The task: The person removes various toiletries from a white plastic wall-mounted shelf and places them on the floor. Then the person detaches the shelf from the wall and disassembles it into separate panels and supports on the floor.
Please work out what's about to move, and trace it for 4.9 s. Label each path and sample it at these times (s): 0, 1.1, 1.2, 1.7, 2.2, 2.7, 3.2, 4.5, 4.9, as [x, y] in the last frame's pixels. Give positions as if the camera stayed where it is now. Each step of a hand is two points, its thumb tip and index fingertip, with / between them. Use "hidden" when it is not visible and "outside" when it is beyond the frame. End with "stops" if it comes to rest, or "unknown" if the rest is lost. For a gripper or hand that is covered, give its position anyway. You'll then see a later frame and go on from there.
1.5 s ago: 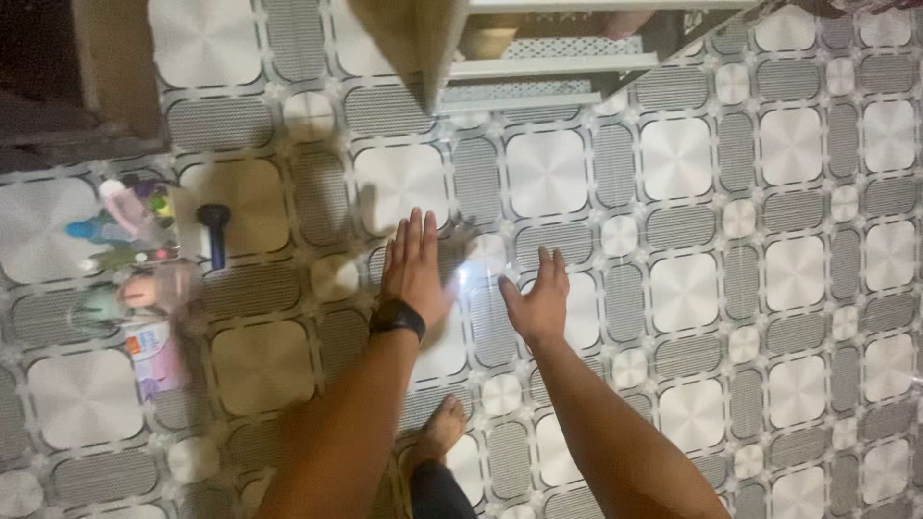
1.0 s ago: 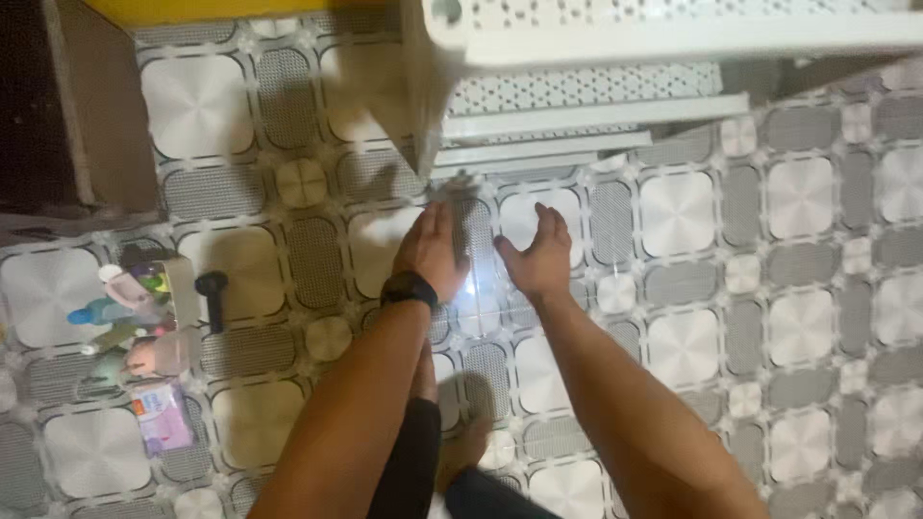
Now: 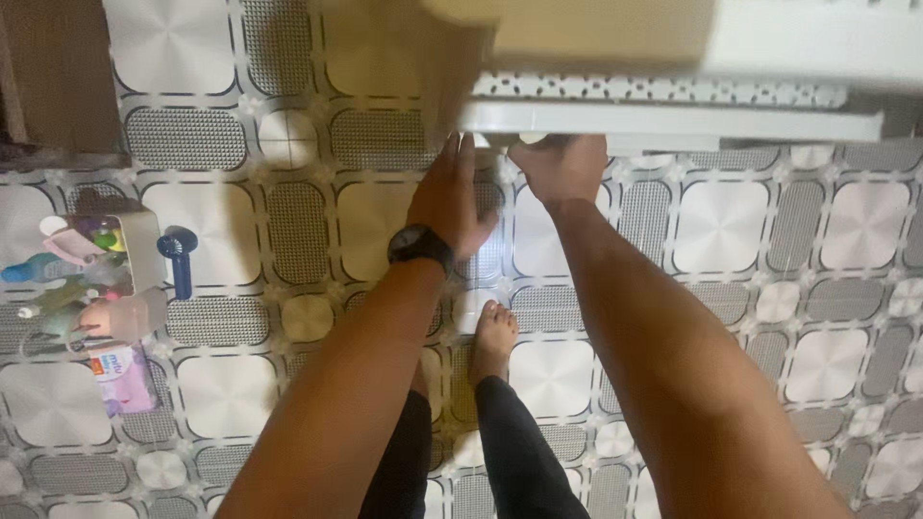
beige bottle with cream cap: [535, 141] [321, 378] [295, 384] [291, 330] [292, 316] [174, 341] stops
pink bottle with white cap: [715, 180] [715, 180] [715, 180] [715, 180] [715, 180] [715, 180] [715, 180] hidden outside
left hand: [490, 210]/[465, 132] [317, 404]/[296, 353] [288, 414]/[263, 363] [255, 418]/[230, 377] [256, 420]/[223, 379] [293, 434]/[247, 382] [439, 351]/[410, 279] [629, 134]/[614, 57] [629, 145]/[615, 56]
right hand: [505, 142]/[545, 119] [314, 421]/[293, 360] [281, 440]/[251, 379] [275, 366]/[274, 319] [267, 364]/[278, 307] [382, 349]/[422, 301] [539, 291]/[616, 246] [740, 3]/[733, 10] [738, 23]/outside

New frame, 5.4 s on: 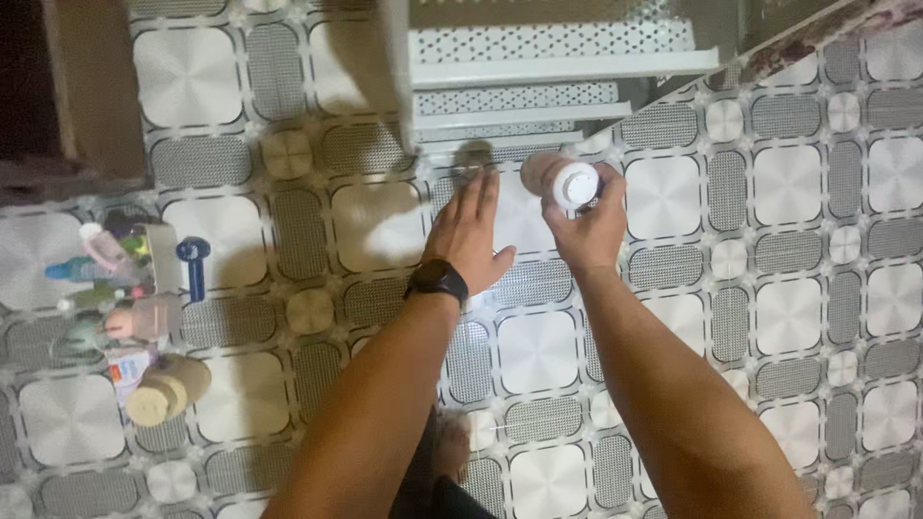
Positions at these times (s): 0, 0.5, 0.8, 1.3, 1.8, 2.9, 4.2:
pink bottle with white cap: [562, 180] [361, 338] [238, 364] [175, 330] [192, 295] [86, 336] [86, 336]
left hand: [509, 249]/[490, 168] [358, 362]/[364, 303] [230, 394]/[227, 341] [193, 399]/[166, 355] [228, 387]/[201, 345] outside [804, 418]/[856, 143]
right hand: [545, 190]/[595, 168] [366, 348]/[369, 303] [252, 384]/[244, 338] [188, 353]/[180, 310] [185, 319]/[189, 278] outside outside

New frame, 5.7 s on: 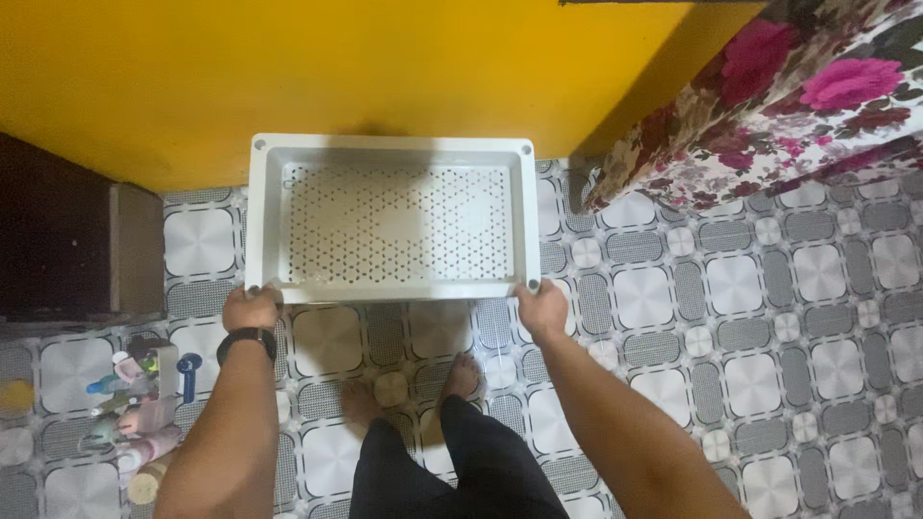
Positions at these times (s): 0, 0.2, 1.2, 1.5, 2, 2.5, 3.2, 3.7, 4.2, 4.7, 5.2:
white plastic tiered shelf: [392, 221] [396, 236] [401, 228] [391, 221] [393, 220] [399, 215] [388, 219] [378, 225] [395, 231] [412, 223] [421, 222]
left hand: [270, 286]/[257, 286] [278, 297]/[266, 287] [468, 315]/[477, 327] [462, 313]/[473, 320] [484, 318]/[485, 319] [491, 308]/[493, 316] [481, 309]/[484, 314] [435, 306]/[413, 297] [419, 325]/[392, 306] [338, 264]/[337, 247] [382, 339]/[323, 311]
right hand: [516, 286]/[529, 287] [508, 319]/[520, 316] [526, 343]/[500, 343] [504, 323]/[479, 320] [498, 323]/[483, 314] [502, 320]/[487, 312] [498, 316]/[484, 321] [511, 211]/[549, 180] [535, 259]/[551, 229] [479, 356]/[486, 328] [419, 376]/[425, 353]

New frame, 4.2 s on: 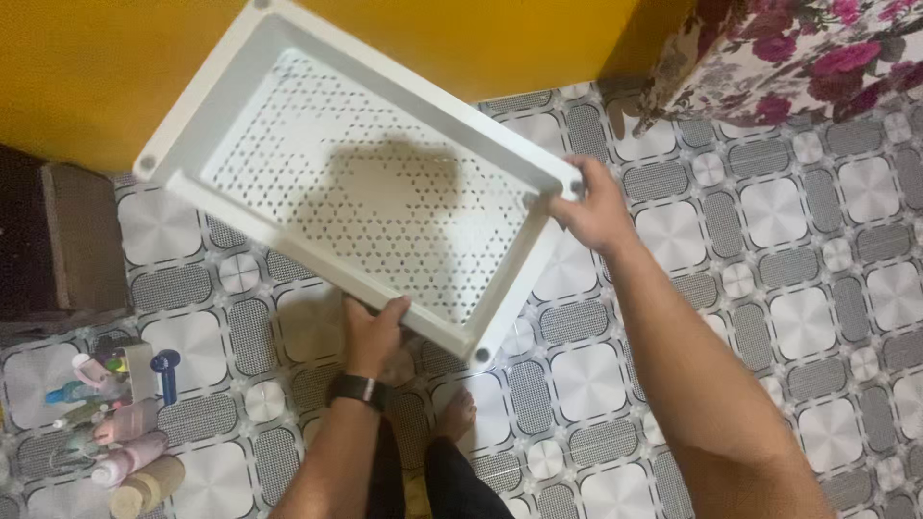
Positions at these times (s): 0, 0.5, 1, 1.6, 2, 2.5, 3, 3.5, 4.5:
white plastic tiered shelf: [361, 180] [380, 165] [392, 164] [399, 168] [394, 174] [384, 169] [386, 175] [382, 179] [389, 185]
left hand: [403, 301]/[368, 279] [287, 228]/[284, 206] [350, 322]/[262, 291] [269, 232]/[218, 206] [409, 369]/[397, 328] [413, 355]/[398, 323] [407, 361]/[396, 330] [404, 368]/[394, 332] [379, 314]/[435, 318]
right hand: [546, 203]/[565, 163] [482, 333]/[490, 298] [407, 364]/[413, 335] [414, 357]/[416, 326] [406, 353]/[406, 336] [390, 350]/[402, 325] [392, 348]/[403, 323] [388, 352]/[402, 326] [425, 296]/[425, 314]

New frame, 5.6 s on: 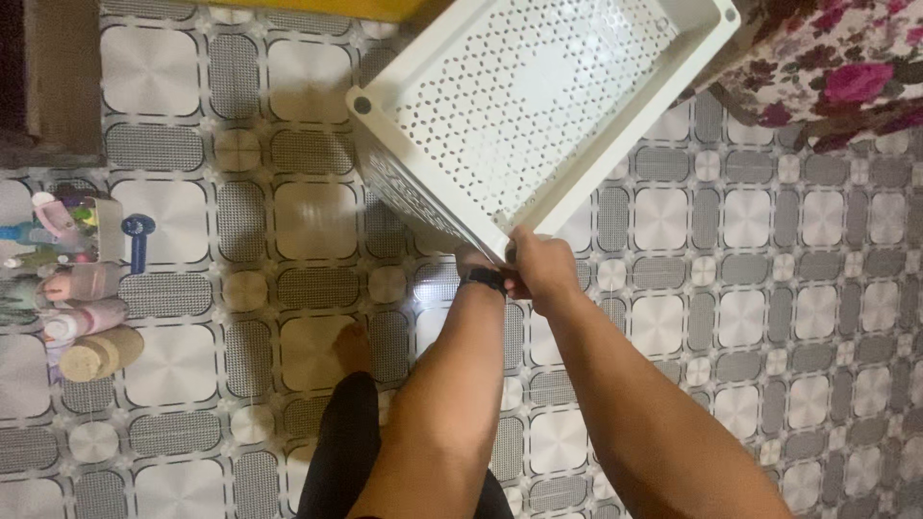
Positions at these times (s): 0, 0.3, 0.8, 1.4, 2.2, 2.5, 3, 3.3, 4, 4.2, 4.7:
white plastic tiered shelf: [537, 98] [544, 100] [531, 94] [544, 94] [548, 87] [554, 90] [549, 77] [559, 83] [577, 98] stops
left hand: [476, 229]/[504, 225] [478, 233]/[505, 234] [476, 228]/[500, 236] [484, 216]/[499, 228] [459, 214]/[480, 222] [373, 149]/[341, 140] [357, 87]/[366, 67] [396, 135]/[394, 105] [499, 259]/[492, 236] [501, 270]/[503, 242] [537, 282]/[536, 256]
right hand: [517, 233]/[511, 254] [515, 236]/[510, 257] [502, 228]/[497, 257] [512, 225]/[505, 249] [516, 212]/[505, 235] [536, 225]/[516, 235] [501, 268]/[514, 234] [539, 253]/[552, 235] [520, 236]/[502, 257] [533, 227]/[509, 269] [558, 248]/[542, 277]

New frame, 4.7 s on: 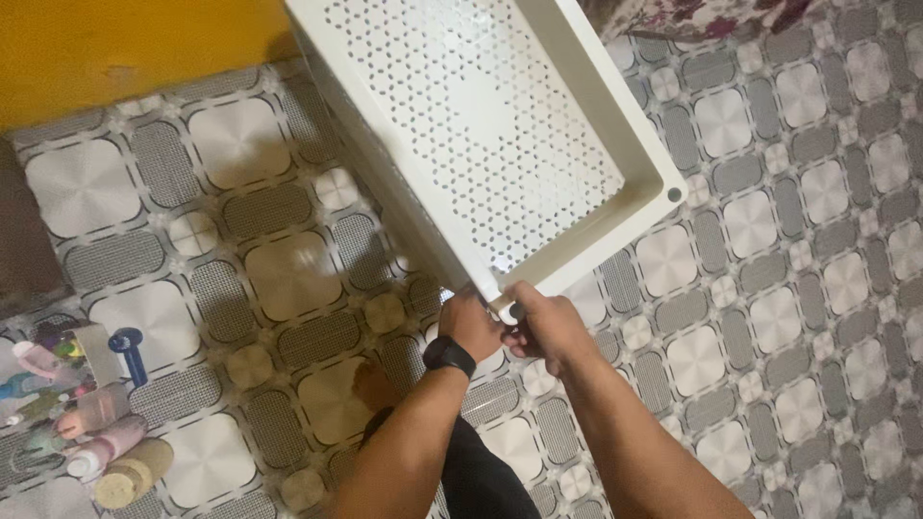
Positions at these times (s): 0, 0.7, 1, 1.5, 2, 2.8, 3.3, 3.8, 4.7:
white plastic tiered shelf: [483, 130] [496, 119] [500, 108] [490, 107] [448, 119] [598, 119] [590, 147] [566, 158] [568, 163]
left hand: [506, 317]/[499, 290] [521, 315]/[509, 298] [524, 305]/[519, 292] [514, 307]/[514, 298] [494, 293]/[486, 260] [436, 236]/[411, 206] [454, 301]/[448, 282] [429, 267]/[467, 291] [434, 277]/[467, 279]
right hand: [513, 289]/[507, 319] [546, 281]/[532, 305] [569, 274]/[545, 286] [499, 329]/[523, 289] [541, 292]/[553, 289] [548, 287]/[558, 263] [512, 276]/[480, 287] [477, 277]/[457, 295] [479, 276]/[467, 292]

